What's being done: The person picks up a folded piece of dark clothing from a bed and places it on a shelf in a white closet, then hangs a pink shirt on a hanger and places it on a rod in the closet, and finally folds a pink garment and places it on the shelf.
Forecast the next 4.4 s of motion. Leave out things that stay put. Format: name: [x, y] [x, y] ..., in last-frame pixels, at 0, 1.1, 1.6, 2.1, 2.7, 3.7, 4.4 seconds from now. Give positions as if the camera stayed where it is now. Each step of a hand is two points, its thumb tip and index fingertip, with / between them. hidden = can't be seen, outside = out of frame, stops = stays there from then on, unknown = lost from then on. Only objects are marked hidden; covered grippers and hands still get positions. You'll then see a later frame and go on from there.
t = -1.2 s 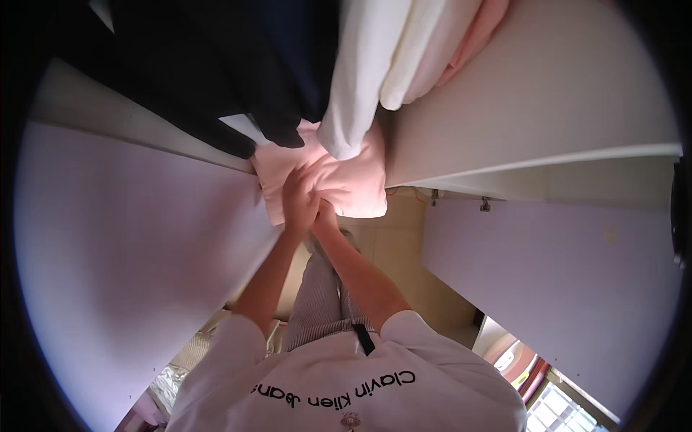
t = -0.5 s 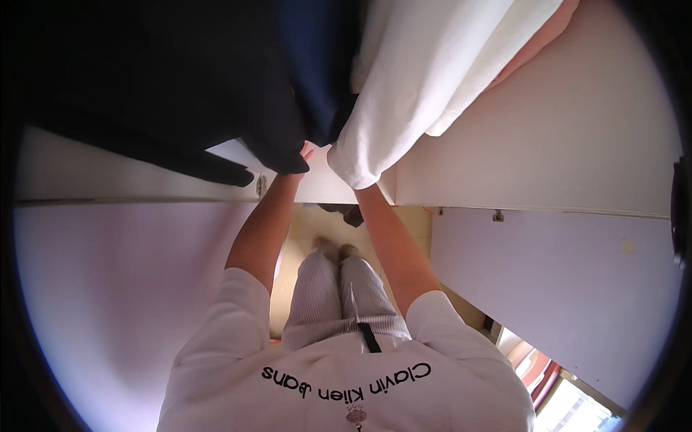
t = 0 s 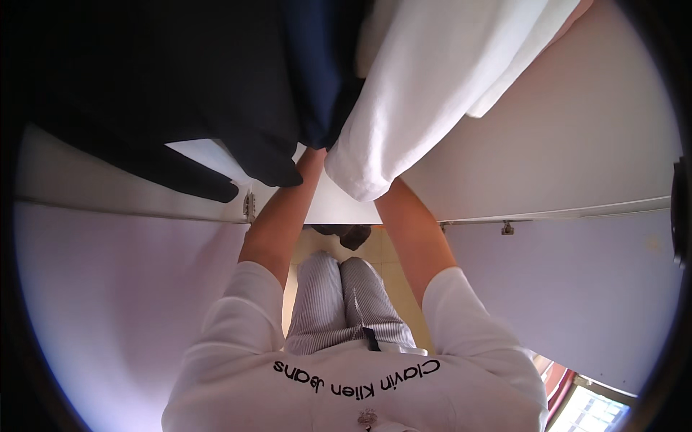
left hand: [331, 112]/[323, 107] [304, 346]/[306, 320] [273, 416]/[264, 397] outside [188, 428]/[184, 420] [97, 369]/[94, 364] [80, 354]/[79, 350]
right hand: [365, 141]/[363, 136] [311, 339]/[301, 319] [273, 416]/[265, 401] outside [183, 430]/[183, 425] [89, 370]/[91, 370] [77, 351]/[79, 350]

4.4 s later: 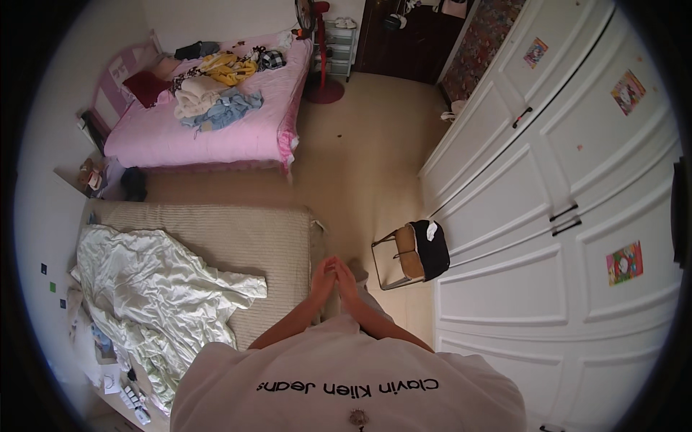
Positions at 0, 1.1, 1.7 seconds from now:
left hand: [334, 269]/[334, 257] [321, 137]/[318, 134] [277, 115]/[270, 113]
right hand: [338, 264]/[333, 256] [322, 129]/[318, 131] [273, 114]/[269, 114]

